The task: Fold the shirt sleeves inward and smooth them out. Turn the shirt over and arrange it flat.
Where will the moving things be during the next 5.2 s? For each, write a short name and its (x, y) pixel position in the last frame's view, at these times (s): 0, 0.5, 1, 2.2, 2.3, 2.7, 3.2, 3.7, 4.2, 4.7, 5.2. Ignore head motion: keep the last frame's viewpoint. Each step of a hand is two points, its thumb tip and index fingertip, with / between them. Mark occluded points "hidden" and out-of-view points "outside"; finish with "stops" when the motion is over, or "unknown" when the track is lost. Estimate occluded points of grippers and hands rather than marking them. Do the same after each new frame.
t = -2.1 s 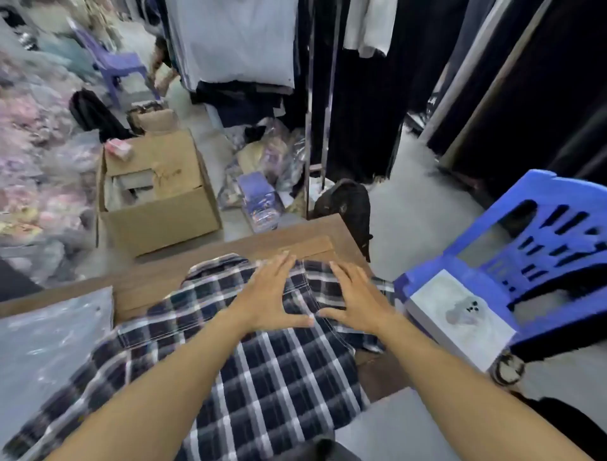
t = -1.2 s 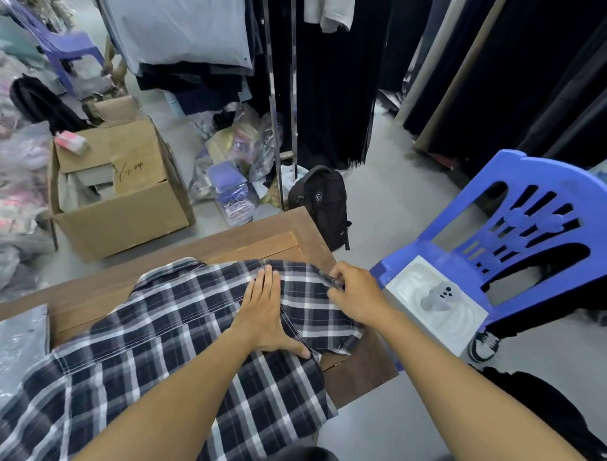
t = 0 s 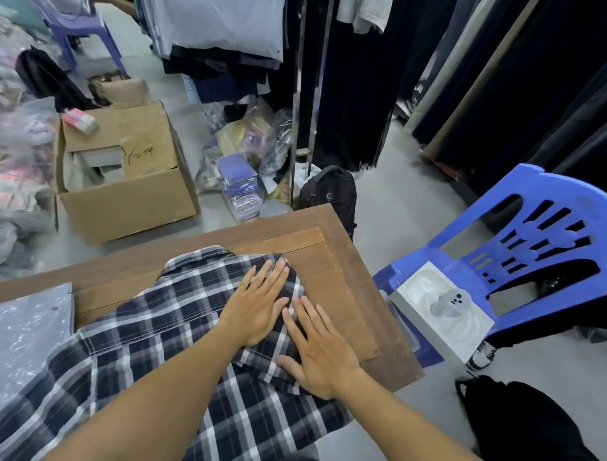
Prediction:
dark plaid short-sleeved shirt: (194, 385) (208, 404) (198, 399) (217, 396) (209, 404) (210, 402) (206, 397) (210, 391) (226, 387) (219, 340) (197, 233)
left hand: (283, 296)/(283, 268) (206, 293)/(208, 277) outside (176, 358)/(182, 356) (143, 377)/(147, 376) outside/(86, 460) (172, 400)/(130, 329) (141, 321)/(123, 313) (121, 326)/(109, 300) (100, 251)/(91, 253) (23, 76)/(19, 75)
right hand: (277, 352)/(288, 308) (230, 330)/(248, 298) (113, 330)/(82, 317) (130, 305)/(152, 308) (113, 308)/(137, 309) (112, 314)/(120, 319) (121, 316)/(121, 323) (176, 276)/(182, 284) (288, 269)/(293, 255) (282, 195)/(286, 206) (281, 75)/(278, 69)

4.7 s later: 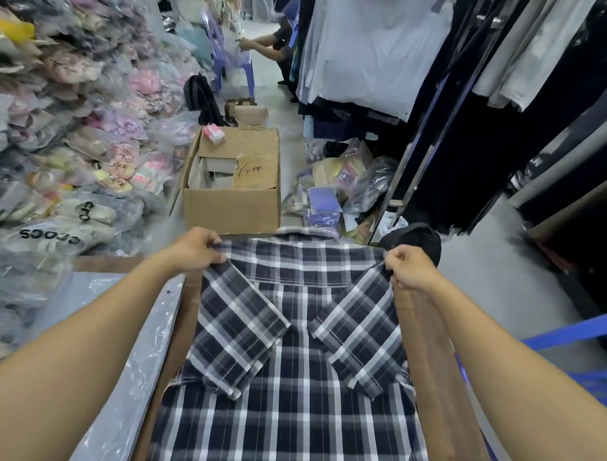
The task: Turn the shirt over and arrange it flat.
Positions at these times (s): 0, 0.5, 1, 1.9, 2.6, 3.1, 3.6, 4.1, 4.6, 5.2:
dark plaid short-sleeved shirt: (296, 375) (306, 269) (310, 293) (311, 343) (307, 371) (306, 363) (309, 348) (311, 339) (315, 349) (311, 356)
left hand: (224, 259)/(217, 258) (227, 119)/(225, 118) (221, 245)/(221, 235) (235, 358)/(220, 325) (227, 266)/(224, 278) (224, 268)/(220, 275) (223, 261)/(221, 269) (227, 252)/(204, 254) (314, 385)/(319, 293) (317, 386)/(313, 291)
right hand: (387, 253)/(389, 265) (424, 148)/(423, 143) (413, 267)/(417, 257) (401, 380)/(402, 355) (399, 304)/(404, 314) (406, 299)/(401, 298) (392, 275)/(391, 295) (382, 260)/(387, 274) (371, 290)/(389, 297) (349, 327)/(351, 298)

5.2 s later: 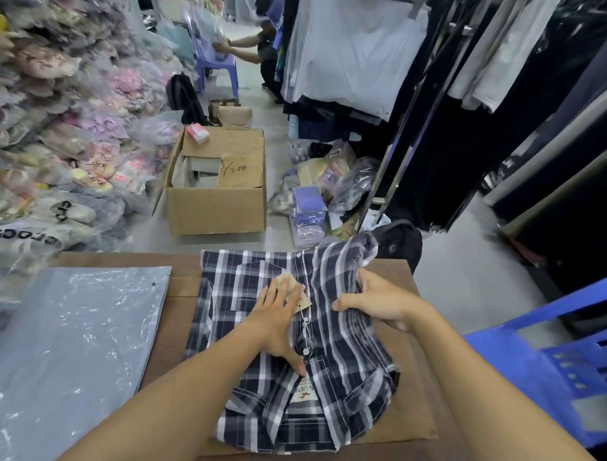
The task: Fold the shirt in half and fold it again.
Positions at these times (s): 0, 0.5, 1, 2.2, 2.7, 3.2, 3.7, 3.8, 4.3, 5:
dark plaid short-sleeved shirt: (299, 342) (261, 341) (259, 336) (244, 343) (245, 356) (242, 354) (239, 350) (238, 352) (336, 343) (363, 327)
translucent gray plastic packaging bag: (76, 356) (76, 356) (76, 356) (76, 356) (76, 356) (76, 356) (76, 356) (76, 356) (76, 356) (27, 389)
left hand: (305, 372)/(300, 281) (199, 263)/(225, 284) (215, 279)/(227, 283) (207, 243)/(209, 245) (247, 291)/(240, 262) (249, 287)/(242, 266) (221, 254)/(219, 261) (221, 256)/(217, 263) (261, 347)/(250, 348) (166, 282)/(148, 282)
right hand: (335, 311)/(336, 284) (189, 321)/(215, 287) (262, 276)/(264, 272) (282, 254)/(279, 250) (250, 289)/(268, 263) (244, 351)/(263, 312) (280, 338)/(297, 316) (282, 337)/(289, 325) (355, 293)/(340, 287) (280, 290)/(272, 279)

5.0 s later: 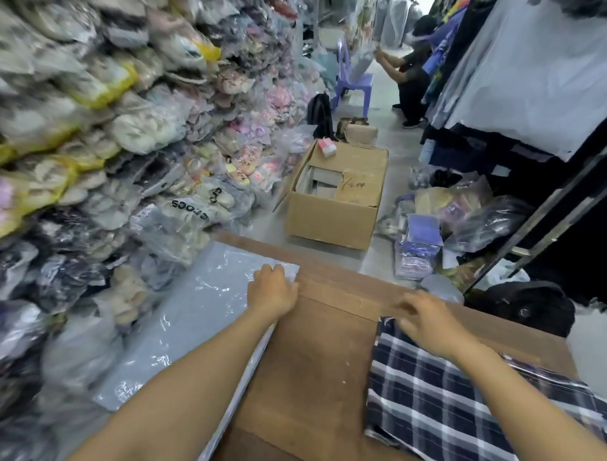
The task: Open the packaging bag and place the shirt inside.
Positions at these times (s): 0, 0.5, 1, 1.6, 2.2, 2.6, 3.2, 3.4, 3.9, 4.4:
dark plaid short-sleeved shirt: (465, 404) (465, 404) (465, 404) (465, 404) (465, 404) (465, 404) (465, 404) (465, 404) (471, 401) (448, 381)
translucent gray plastic packaging bag: (194, 333) (189, 320) (204, 300) (228, 281) (251, 277) (249, 285) (263, 296) (256, 284) (264, 293) (261, 291)
left hand: (296, 279)/(281, 275) (289, 314)/(264, 290) (288, 304)/(278, 303) (307, 285)/(315, 291) (272, 224)/(278, 223) (303, 248)/(310, 243) (289, 255)/(294, 250) (290, 239)/(297, 231) (316, 285)/(319, 290) (321, 291)/(327, 292)
right hand: (401, 322)/(393, 308) (294, 290)/(294, 293) (310, 269)/(312, 263) (309, 275)/(300, 291) (352, 305)/(350, 311) (326, 292)/(341, 291) (341, 307)/(348, 305) (353, 308)/(360, 313) (393, 377)/(375, 357) (371, 331)/(364, 327)

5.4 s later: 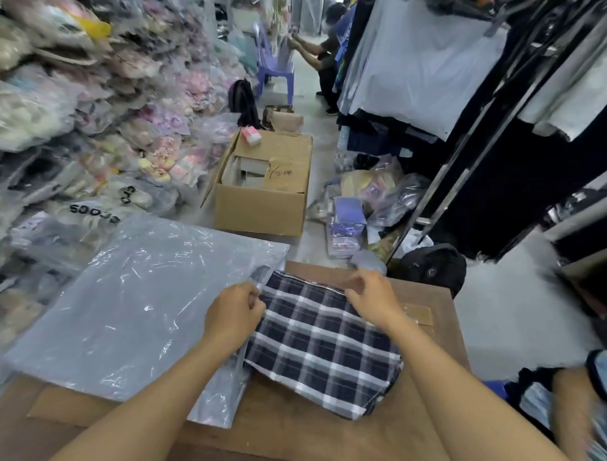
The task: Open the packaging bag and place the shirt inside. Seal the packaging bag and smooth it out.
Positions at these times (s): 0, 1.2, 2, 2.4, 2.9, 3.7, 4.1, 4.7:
dark plaid short-sleeved shirt: (318, 342) (201, 308) (159, 304) (181, 313) (189, 326) (209, 310) (211, 320) (257, 325)
translucent gray plastic packaging bag: (152, 309) (157, 309) (161, 308) (189, 328) (200, 325) (221, 320) (224, 326) (271, 331)
left hand: (256, 300)/(260, 301) (259, 304)/(266, 305) (259, 294)/(263, 293) (306, 306)/(299, 312) (321, 256)/(316, 260) (325, 230)/(323, 238) (326, 234)/(327, 243) (268, 279)/(249, 273)
right hand: (346, 290)/(350, 281) (269, 293)/(274, 287) (307, 269)/(300, 272) (325, 263)/(320, 270) (322, 259)/(321, 267) (313, 410)/(313, 409) (303, 437)/(301, 435) (344, 330)/(357, 328)

